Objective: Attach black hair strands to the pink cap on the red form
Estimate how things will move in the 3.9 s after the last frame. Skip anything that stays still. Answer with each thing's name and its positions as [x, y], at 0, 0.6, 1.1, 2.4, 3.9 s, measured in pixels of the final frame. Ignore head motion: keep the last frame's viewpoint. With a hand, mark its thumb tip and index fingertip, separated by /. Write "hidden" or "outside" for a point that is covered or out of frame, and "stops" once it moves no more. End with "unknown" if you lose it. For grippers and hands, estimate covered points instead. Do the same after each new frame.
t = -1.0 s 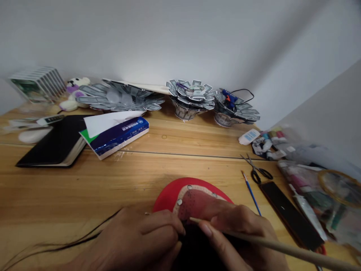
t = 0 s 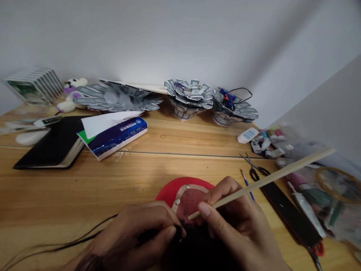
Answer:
long wooden stick: [261, 183] [276, 198] [276, 223] [256, 187] [248, 186]
bundle of black hair strands: [83, 240] [82, 241] [81, 242] [36, 267] [40, 265]
left hand: [174, 226]/[180, 242] [173, 230]/[175, 246] [170, 231]/[180, 244] [160, 203]/[163, 225] [173, 227]/[157, 252]
right hand: [201, 201]/[205, 211] [204, 210]/[208, 222] [205, 213]/[211, 227] [202, 202]/[207, 209] [200, 202]/[210, 209]

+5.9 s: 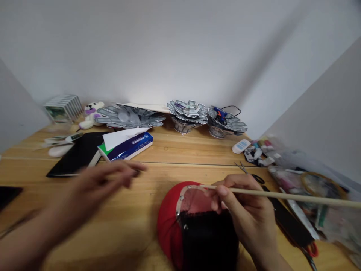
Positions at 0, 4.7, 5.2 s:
long wooden stick: [279, 196] [246, 213] [245, 206]
right hand: [216, 184]/[222, 191] [204, 207]/[210, 214] [204, 203]/[209, 211]

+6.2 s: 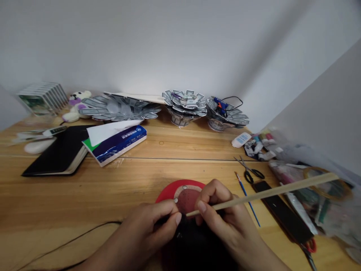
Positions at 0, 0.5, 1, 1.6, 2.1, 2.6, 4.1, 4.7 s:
long wooden stick: [262, 195] [259, 192] [258, 191] [252, 186] [252, 188] [245, 185] [243, 184] [256, 194]
bundle of black hair strands: [93, 229] [92, 229] [95, 226] [98, 222] [116, 231] hidden [100, 218] [99, 219]
left hand: [181, 214]/[171, 234] [175, 219]/[173, 235] [170, 221]/[172, 234] [163, 225]/[168, 236] [162, 234]/[181, 224] unknown
right hand: [197, 198]/[202, 214] [197, 196]/[202, 212] [196, 196]/[200, 212] [196, 194]/[198, 211] [197, 198]/[197, 210] [201, 197]/[200, 212] [196, 196]/[197, 217] [197, 205]/[194, 222]

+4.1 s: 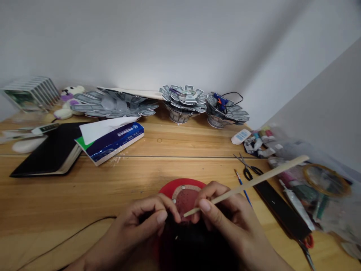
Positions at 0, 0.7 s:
long wooden stick: [246, 186] [260, 197]
right hand: [195, 199]/[196, 221] [196, 209]/[193, 227]

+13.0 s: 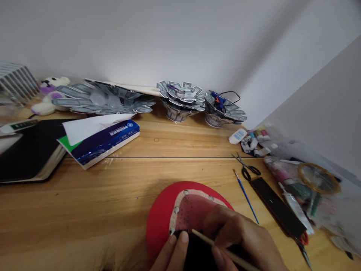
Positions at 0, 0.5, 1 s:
long wooden stick: [237, 259] [279, 242] [294, 227]
right hand: [208, 244]/[217, 262] [212, 219]/[221, 238] [209, 220]/[219, 230]

